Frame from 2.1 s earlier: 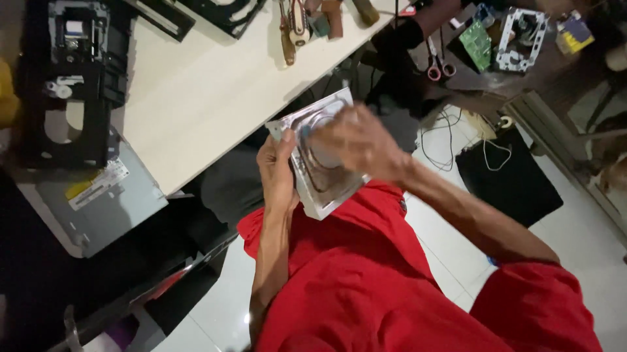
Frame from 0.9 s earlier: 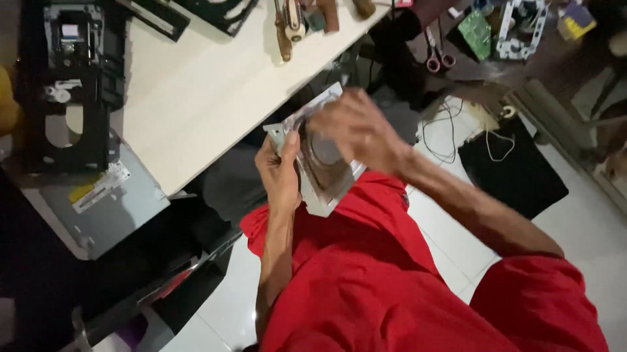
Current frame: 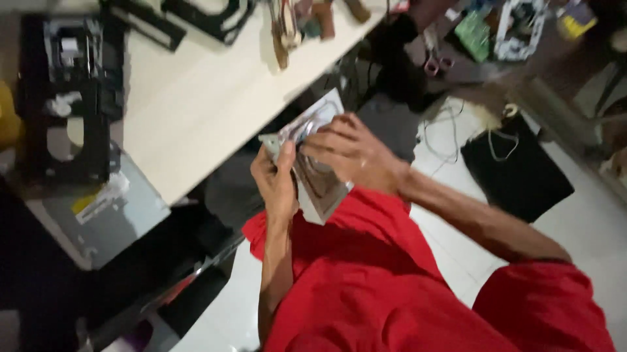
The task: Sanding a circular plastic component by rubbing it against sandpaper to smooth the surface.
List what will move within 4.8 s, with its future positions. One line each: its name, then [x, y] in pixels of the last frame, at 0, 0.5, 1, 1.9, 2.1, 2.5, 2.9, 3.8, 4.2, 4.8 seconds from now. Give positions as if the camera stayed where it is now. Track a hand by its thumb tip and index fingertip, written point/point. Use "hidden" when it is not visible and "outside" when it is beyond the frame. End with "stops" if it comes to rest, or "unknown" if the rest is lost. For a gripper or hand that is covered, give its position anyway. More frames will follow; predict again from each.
small brown and teal sandpaper piece: [304, 140] [304, 133] [309, 135] [302, 138] [307, 143] [321, 120] [335, 104] [357, 112] [344, 116] [308, 120]
left hand: [286, 149]/[283, 137] [284, 141]/[284, 128] [288, 144]/[285, 131] [282, 150]/[285, 149] [284, 153]/[287, 148] [290, 149]/[289, 140] [275, 151]/[279, 143] [281, 150]/[275, 135] [280, 148]/[279, 140] [276, 148]/[267, 133]
right hand: [319, 163]/[303, 153] [316, 151]/[299, 144] [333, 151]/[310, 124] [319, 152]/[301, 151] [334, 137]/[312, 127] [330, 142]/[310, 128] [338, 112]/[327, 108] [362, 116]/[368, 98] [339, 126]/[342, 106] [309, 131]/[312, 114]

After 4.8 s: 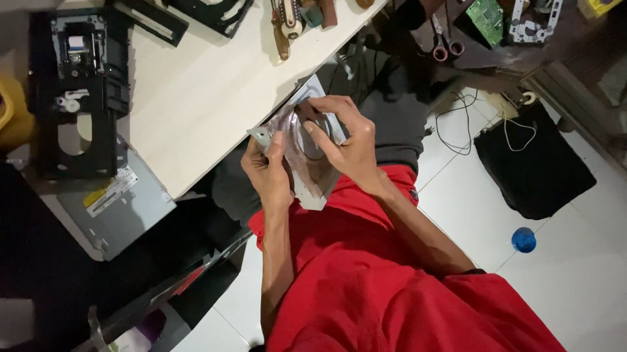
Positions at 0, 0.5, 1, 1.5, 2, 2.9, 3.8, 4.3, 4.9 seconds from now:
square silver drive cover with circular recess: [307, 144] [308, 146] [313, 153] [310, 150] [308, 152] [308, 156] [306, 155] [306, 153] [300, 158]
small brown and teal sandpaper piece: [307, 110] [304, 108] [297, 123] [295, 122] [297, 124] [301, 116] [300, 123] [298, 120] [285, 133]
left hand: [278, 139]/[269, 125] [280, 134]/[273, 122] [285, 137]/[285, 128] [280, 144]/[277, 133] [277, 145]/[283, 155] [275, 143]/[279, 166] [275, 145]/[286, 153] [271, 144]/[277, 141] [266, 142]/[270, 127]
right hand: [309, 121]/[310, 104] [307, 120]/[302, 116] [302, 135]/[300, 134] [299, 134]/[298, 135] [301, 138]/[301, 136] [304, 129]/[302, 124] [304, 133]/[298, 130] [300, 121]/[297, 120] [289, 147]/[282, 143]

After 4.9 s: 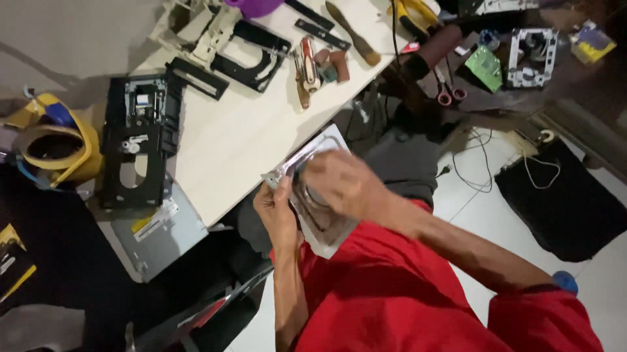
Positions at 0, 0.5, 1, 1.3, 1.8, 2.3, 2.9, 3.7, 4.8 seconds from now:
square silver drive cover with circular recess: [316, 192] [318, 190] [316, 193] [316, 190] [316, 188] [323, 182] [322, 180] [325, 181] [329, 189]
small brown and teal sandpaper piece: [303, 169] [302, 178] [301, 177] [297, 169] [358, 121] [352, 134] [351, 135] [352, 138] [317, 144]
left hand: [286, 178]/[290, 165] [287, 183]/[290, 172] [290, 183]/[292, 176] [288, 177]/[297, 170] [272, 194]/[268, 185] [292, 187]/[294, 177] [306, 175]/[291, 159] [311, 173]/[292, 155] [294, 177]/[300, 176]
right hand: [306, 181]/[300, 178] [305, 193]/[301, 187] [308, 188]/[302, 185] [303, 180]/[294, 176] [372, 116]/[363, 124] [357, 130]/[346, 133] [357, 132]/[347, 134] [352, 133]/[342, 139] [320, 158]/[317, 153]

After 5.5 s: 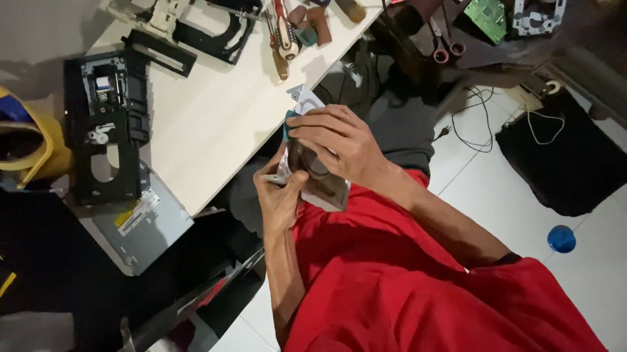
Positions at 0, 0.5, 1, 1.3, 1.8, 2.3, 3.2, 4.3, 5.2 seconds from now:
square silver drive cover with circular recess: [313, 154] [321, 155] [321, 157] [320, 157] [304, 150] [307, 150] [307, 138] [312, 147] [322, 141]
small brown and teal sandpaper piece: [291, 125] [301, 127] [304, 132] [299, 150] [277, 152] [279, 128] [280, 138] [294, 116] [315, 81]
left hand: [316, 166]/[303, 143] [315, 175]/[310, 159] [325, 172]/[318, 159] [320, 174]/[312, 181] [300, 161]/[298, 163] [302, 150]/[300, 162] [301, 146]/[298, 152] [308, 150]/[299, 124] [319, 156]/[306, 131]
right hand: [297, 141]/[289, 135] [321, 154]/[303, 139] [319, 160]/[301, 145] [314, 162]/[297, 145] [292, 175]/[276, 162] [291, 149]/[278, 139] [300, 144]/[280, 140] [310, 133]/[293, 130] [322, 89]/[314, 84]

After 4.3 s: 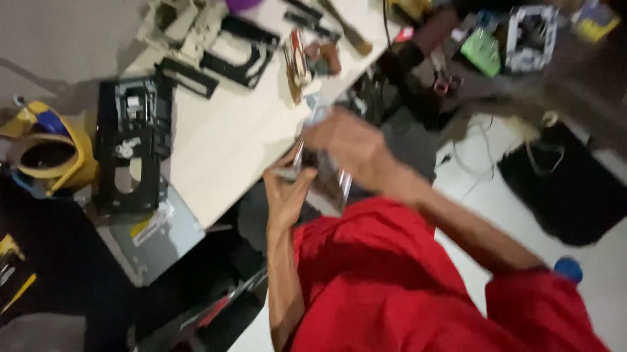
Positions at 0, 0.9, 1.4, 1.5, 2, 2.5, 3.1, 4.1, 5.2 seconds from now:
square silver drive cover with circular recess: [320, 161] [330, 157] [325, 155] [325, 155] [322, 162] [324, 156] [334, 160] [322, 154] [338, 149]
small brown and teal sandpaper piece: [307, 132] [325, 102] [304, 130] [302, 139] [300, 155] [295, 150] [304, 133] [298, 127] [315, 108]
left hand: [317, 164]/[309, 140] [327, 170]/[315, 147] [322, 162]/[320, 160] [322, 166]/[320, 166] [324, 169]/[322, 169] [324, 155]/[319, 143] [333, 159]/[319, 178] [315, 132]/[306, 160] [322, 145]/[319, 133]
right hand: [321, 147]/[305, 145] [332, 109]/[325, 105] [317, 144]/[303, 142] [306, 151]/[298, 156] [314, 171]/[299, 168] [313, 161]/[299, 167] [327, 146]/[306, 141] [320, 148]/[306, 145] [326, 118]/[315, 115]

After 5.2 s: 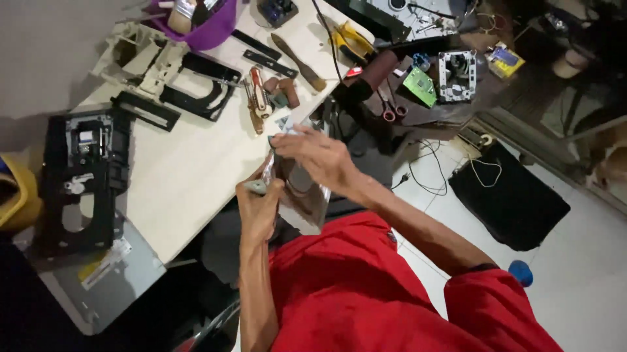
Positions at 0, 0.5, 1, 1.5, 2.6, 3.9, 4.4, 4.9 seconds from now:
square silver drive cover with circular recess: [299, 179] [290, 179] [298, 188] [291, 180] [286, 193] [289, 192] [275, 181] [275, 175]
small brown and teal sandpaper piece: [274, 143] [265, 143] [275, 165] [290, 128] [265, 176] [251, 155] [327, 114] [321, 144]
left hand: [283, 177]/[280, 165] [286, 181]/[284, 174] [297, 185]/[293, 175] [269, 183]/[276, 177] [247, 184]/[239, 194] [257, 195]/[248, 195] [220, 181]/[234, 164] [220, 189]/[232, 175]
right hand: [285, 151]/[275, 150] [281, 175]/[268, 178] [289, 141]/[277, 143] [298, 136]/[291, 132] [263, 178]/[261, 180] [254, 157]/[249, 155] [339, 114]/[328, 110] [327, 143]/[330, 137]

